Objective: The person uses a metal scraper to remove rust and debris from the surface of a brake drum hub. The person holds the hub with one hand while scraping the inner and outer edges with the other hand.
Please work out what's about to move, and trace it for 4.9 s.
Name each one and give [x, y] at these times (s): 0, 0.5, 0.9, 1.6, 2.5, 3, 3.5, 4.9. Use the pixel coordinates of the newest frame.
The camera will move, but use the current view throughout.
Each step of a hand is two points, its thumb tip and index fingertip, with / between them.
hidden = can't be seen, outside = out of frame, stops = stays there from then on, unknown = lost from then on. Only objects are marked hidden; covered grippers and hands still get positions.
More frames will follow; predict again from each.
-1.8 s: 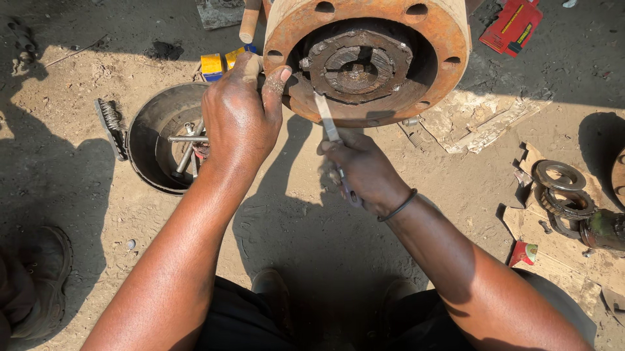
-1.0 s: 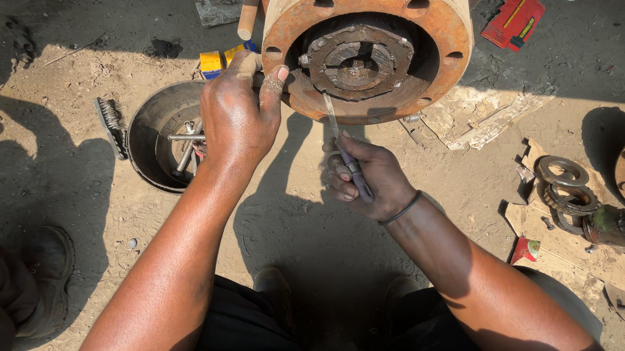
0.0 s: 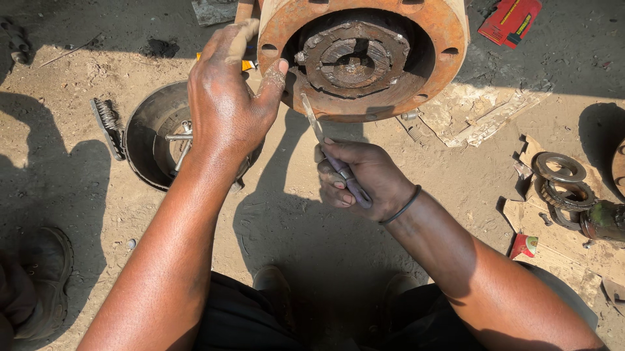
metal scraper knife with purple handle: [328, 149] [339, 152] [346, 144] [340, 144] [371, 131] [379, 116] [389, 112] [346, 117]
left hand: [285, 58]/[255, 26] [289, 51]/[257, 1] [291, 64]/[257, 18] [285, 58]/[263, 20] [272, 69]/[251, 29] [272, 70]/[251, 35] [274, 71]/[251, 33] [265, 66]/[250, 31]
right hand: [327, 137]/[326, 168] [338, 143]/[329, 156] [342, 133]/[331, 145] [332, 143]/[333, 156] [394, 132]/[387, 116] [383, 134]/[384, 112] [400, 119]/[403, 111] [375, 122]/[356, 117]

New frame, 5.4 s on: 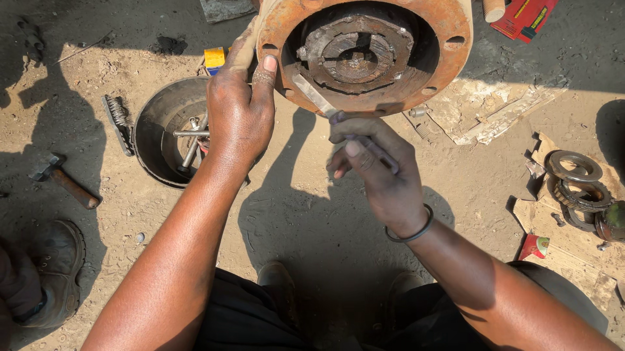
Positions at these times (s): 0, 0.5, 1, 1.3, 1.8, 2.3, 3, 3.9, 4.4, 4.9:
metal scraper knife with purple handle: [337, 118] [344, 121] [377, 120] [372, 117] [416, 107] [397, 121] [411, 118] [378, 121] [400, 113] [330, 157]
left hand: [272, 58]/[261, 23] [272, 58]/[260, 23] [271, 61]/[259, 24] [272, 61]/[259, 24] [268, 62]/[255, 25] [273, 63]/[259, 26] [275, 62]/[255, 23] [279, 62]/[256, 18] [278, 68]/[256, 30] [289, 42]/[267, 4]
right hand: [356, 149]/[342, 139] [338, 150]/[339, 133] [383, 140]/[373, 128] [382, 131]/[369, 123] [438, 103]/[421, 102] [406, 139]/[403, 134] [402, 134]/[398, 126] [381, 152]/[375, 136] [390, 137]/[387, 133] [320, 199]/[327, 174]

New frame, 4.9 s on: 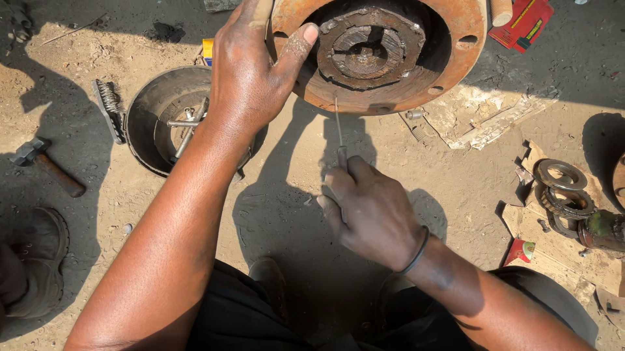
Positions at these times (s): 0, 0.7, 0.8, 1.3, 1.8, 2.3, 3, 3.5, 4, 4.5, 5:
metal scraper knife with purple handle: [342, 154] [365, 141] [356, 140] [366, 134] [347, 143] [336, 141] [347, 156] [469, 86] [594, 78] [546, 13] [461, 21]
rusty brake drum hub with studs: [376, 36] [381, 35] [381, 32] [378, 35] [383, 33] [376, 33] [374, 18] outside outside outside outside
left hand: [309, 34]/outside [308, 46]/[285, 6] [308, 53]/[291, 23] [283, 44]/[287, 53] [277, 44]/[286, 62] [276, 49]/[276, 79] [282, 56]/[282, 54] [286, 55]/[281, 54] [287, 66]/[280, 50] [353, 73]/outside [382, 65]/outside
right hand: [330, 196]/[338, 171] [351, 170]/[359, 170] [346, 174]/[353, 175] [354, 172]/[353, 163] [338, 185]/[336, 167] [327, 184]/[327, 168] [334, 210]/[338, 178] [437, 132]/[481, 67] [583, 121]/[613, 83] [571, 28]/[566, 10] [473, 49]/[475, 26]

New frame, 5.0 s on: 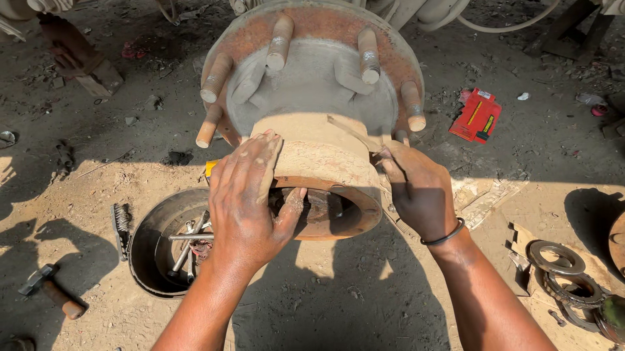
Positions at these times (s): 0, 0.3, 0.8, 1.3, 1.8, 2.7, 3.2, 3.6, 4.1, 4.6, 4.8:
metal scraper knife with purple handle: [371, 144] [370, 150] [369, 150] [376, 136] [382, 142] [378, 141] [372, 147] [380, 147] [384, 144] [379, 145] [379, 145]
rusty brake drum hub with studs: [312, 122] [309, 119] [307, 113] [308, 112] stops
left hand: [303, 190]/[273, 137] [298, 185]/[272, 137] [276, 180]/[230, 141] [275, 179]/[235, 142] [274, 179]/[234, 141] [267, 173]/[234, 138] [267, 174]/[233, 139] [269, 174]/[233, 137] [270, 171]/[233, 135] [271, 170]/[236, 134] [265, 168]/[235, 134]
right hand: [386, 163]/[383, 146] [381, 164]/[377, 150] [382, 159]/[378, 141] [383, 149]/[380, 134] [391, 161]/[388, 146] [384, 157]/[382, 144] [370, 175]/[378, 143] [383, 171]/[384, 136] [391, 171]/[388, 143] [395, 184]/[386, 146] [388, 184]/[382, 150]

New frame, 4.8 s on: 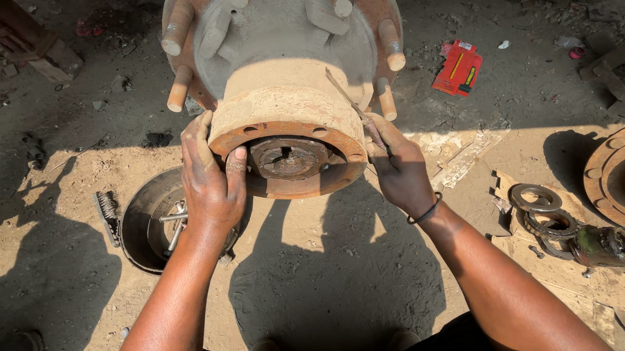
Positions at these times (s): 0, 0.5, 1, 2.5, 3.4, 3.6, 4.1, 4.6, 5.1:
left hand: [242, 146]/[205, 114] [237, 147]/[205, 116] [235, 146]/[205, 115] [231, 152]/[202, 131] [259, 155]/[211, 123] stops
right hand: [372, 149]/[362, 115] [363, 147]/[369, 132] [354, 151]/[358, 134] [366, 143]/[369, 129] [363, 139]/[370, 113] [357, 136]/[360, 122] [344, 143]/[357, 123] [342, 146]/[355, 127] [349, 139]/[362, 121]

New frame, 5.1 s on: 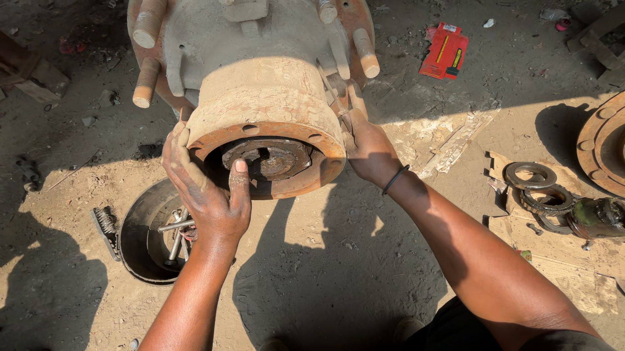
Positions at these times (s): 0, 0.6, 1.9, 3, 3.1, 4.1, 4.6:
metal scraper knife with purple handle: [341, 107] [336, 100] [348, 93] [339, 114] [341, 114] [336, 115] [334, 106]
left hand: [242, 159]/[185, 130] [244, 159]/[187, 131] [248, 161]/[190, 132] [216, 155]/[190, 132] [214, 155]/[181, 137] [242, 163]/[193, 131] [217, 154]/[188, 130]
right hand: [333, 136]/[345, 117] [341, 126]/[351, 110] [360, 125]/[352, 90] [347, 143]/[350, 126] [347, 141]/[352, 126] [348, 133]/[347, 118] [339, 127]/[343, 115]

